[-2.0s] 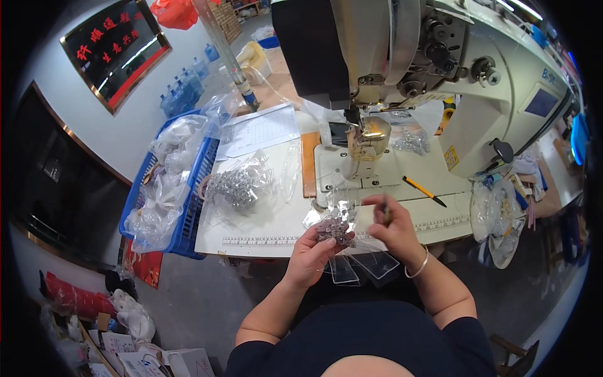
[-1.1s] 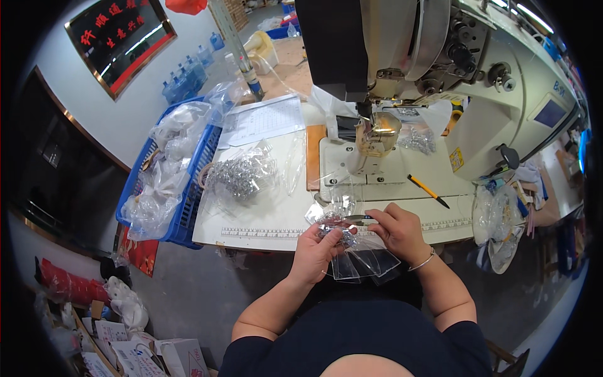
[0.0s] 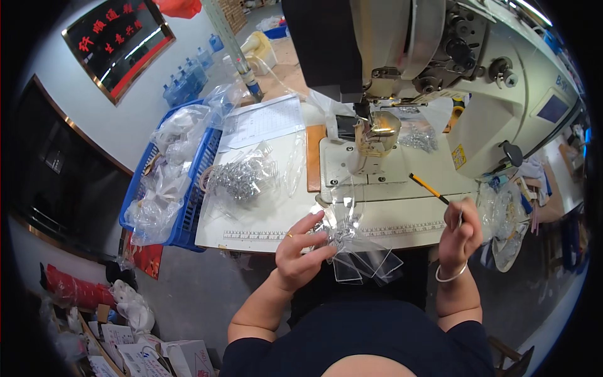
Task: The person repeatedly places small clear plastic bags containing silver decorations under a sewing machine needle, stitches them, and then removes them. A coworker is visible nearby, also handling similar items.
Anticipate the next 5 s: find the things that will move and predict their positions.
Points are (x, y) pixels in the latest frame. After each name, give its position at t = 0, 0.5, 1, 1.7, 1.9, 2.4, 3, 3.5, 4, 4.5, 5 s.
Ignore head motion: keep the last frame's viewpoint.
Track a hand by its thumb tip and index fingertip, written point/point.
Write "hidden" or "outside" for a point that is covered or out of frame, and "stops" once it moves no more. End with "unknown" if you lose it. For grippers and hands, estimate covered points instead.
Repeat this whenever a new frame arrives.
thread snips: (461, 217) (362, 234) (360, 224) (457, 195) (454, 196) (450, 195) (454, 211) stops
clear strap with silver rhinestone decoration: (334, 231) (339, 236) (335, 234) (203, 164) (201, 168) (212, 178) (231, 169) (242, 167) hidden hidden hidden
clear plastic strap: hidden hidden hidden hidden hidden hidden hidden hidden hidden (334, 231) (345, 237)
left hand: (326, 246)/(333, 247) (333, 249)/(330, 253) (330, 242)/(323, 239) (208, 165)/(210, 162) (207, 168)/(211, 164) (220, 176)/(233, 174) (234, 176)/(228, 170) (253, 190)/(234, 155) (274, 189)/(250, 152) (323, 226)/(312, 217) (332, 246)/(324, 224)
right hand: (465, 227)/(446, 203) (373, 239)/(369, 223) (374, 222)/(368, 213) (461, 202)/(457, 195) (460, 203)/(459, 196) (454, 198)/(457, 187) (262, 199)/(263, 205) (260, 209)/(262, 212) (363, 213)/(363, 200) (323, 218)/(318, 207) (455, 197)/(459, 194)

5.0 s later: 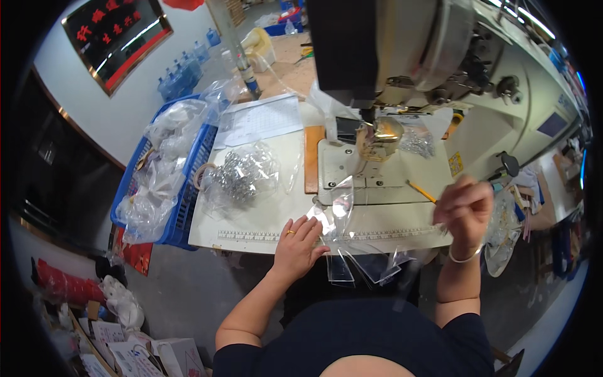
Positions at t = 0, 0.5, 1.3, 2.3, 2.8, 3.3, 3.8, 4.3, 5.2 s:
silver rhinestone ornament: hidden hidden (399, 195) (363, 222) stops
clear plastic strap: (341, 239) (361, 233) (346, 231) (357, 236) stops
left hand: (328, 248)/(321, 226) (354, 239)/(361, 222) (327, 220)/(327, 200) (351, 232)/(348, 226) stops
right hand: (455, 205)/(460, 202) (387, 171)/(389, 160) (409, 209)/(404, 185) (366, 231)/(365, 229) stops

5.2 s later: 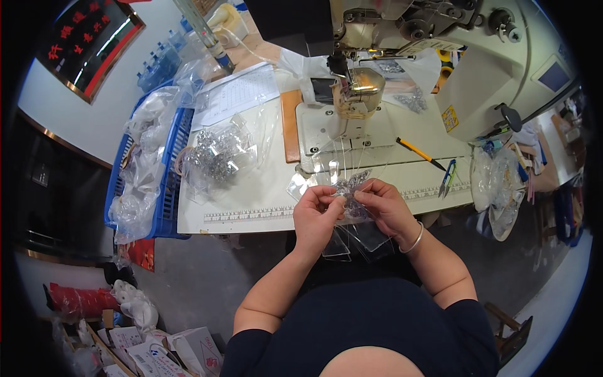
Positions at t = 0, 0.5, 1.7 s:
clear plastic strap: (349, 209) (349, 206) (355, 195)
left hand: (341, 199)/(334, 192) (342, 195)/(329, 182) (359, 197)/(363, 179)
right hand: (359, 195)/(358, 193) (353, 198)/(356, 194) (374, 185)/(378, 181)

